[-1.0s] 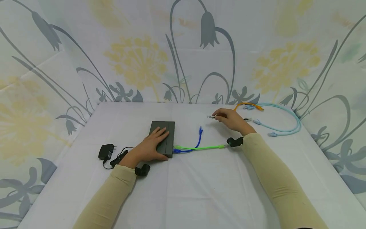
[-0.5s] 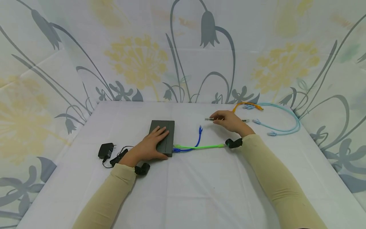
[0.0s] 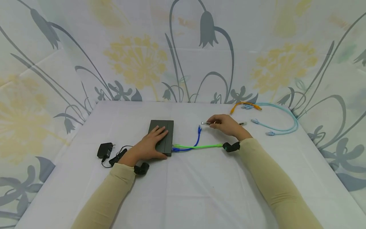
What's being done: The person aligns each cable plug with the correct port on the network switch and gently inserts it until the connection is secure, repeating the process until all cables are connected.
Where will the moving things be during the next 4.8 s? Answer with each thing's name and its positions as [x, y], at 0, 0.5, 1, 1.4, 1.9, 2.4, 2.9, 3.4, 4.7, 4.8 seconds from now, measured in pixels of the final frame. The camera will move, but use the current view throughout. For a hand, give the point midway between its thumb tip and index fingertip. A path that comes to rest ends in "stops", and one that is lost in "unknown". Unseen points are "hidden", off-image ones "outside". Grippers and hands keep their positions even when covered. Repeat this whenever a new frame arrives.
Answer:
black ethernet cable: [224, 123] [221, 129] [218, 131] [215, 133] [211, 135] [209, 137] [206, 139] [204, 141] [200, 142] [200, 142]
right hand: [209, 124] [206, 128] [202, 130] [199, 132] [196, 134] [194, 135] [190, 138] [188, 141] [184, 141] [184, 142]

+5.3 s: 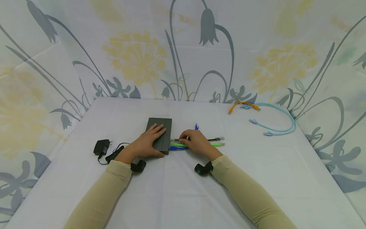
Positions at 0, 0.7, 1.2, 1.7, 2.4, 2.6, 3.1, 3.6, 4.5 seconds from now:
right hand: [181, 140] [179, 141] [179, 141] [179, 141] [179, 141] [179, 141] [180, 141] [184, 140] [190, 136]

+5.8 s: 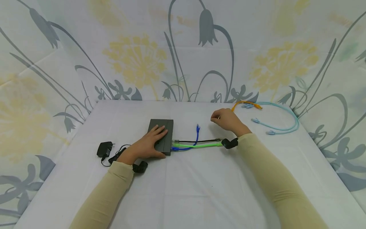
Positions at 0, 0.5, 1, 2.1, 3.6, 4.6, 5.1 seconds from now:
right hand: [212, 120] [219, 114] [225, 110] [232, 111] [235, 110] [233, 103] [231, 100]

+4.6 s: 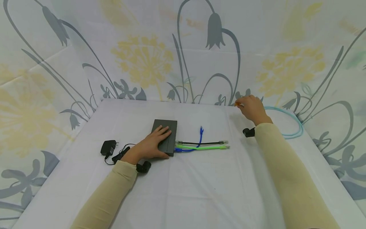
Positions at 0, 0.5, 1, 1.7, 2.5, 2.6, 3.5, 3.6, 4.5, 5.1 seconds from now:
orange ethernet cable: [252, 107] [249, 107] [247, 109] [238, 105] [224, 108] [224, 110] [214, 124] [213, 125] [206, 133] [203, 135]
right hand: [237, 106] [236, 103] [233, 100] [229, 99] [216, 112] [215, 114] [205, 123] [204, 124] [195, 132] [190, 135]

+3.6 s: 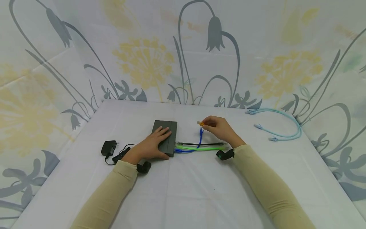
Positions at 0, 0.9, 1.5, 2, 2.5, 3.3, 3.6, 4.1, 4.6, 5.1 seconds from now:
orange ethernet cable: [213, 126] [206, 133] [203, 136] [200, 137] [199, 138] [196, 138] stops
right hand: [203, 125] [195, 133] [190, 136] [187, 137] [185, 138] [183, 139] stops

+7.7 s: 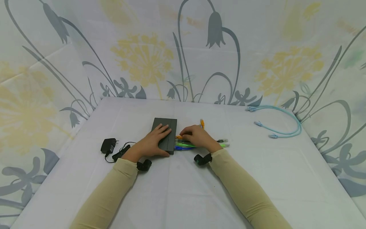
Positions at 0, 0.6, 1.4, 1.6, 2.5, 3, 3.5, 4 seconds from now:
right hand: [182, 135] [189, 131] [205, 124] [209, 123] [228, 118] [237, 118] [244, 117] [252, 118]

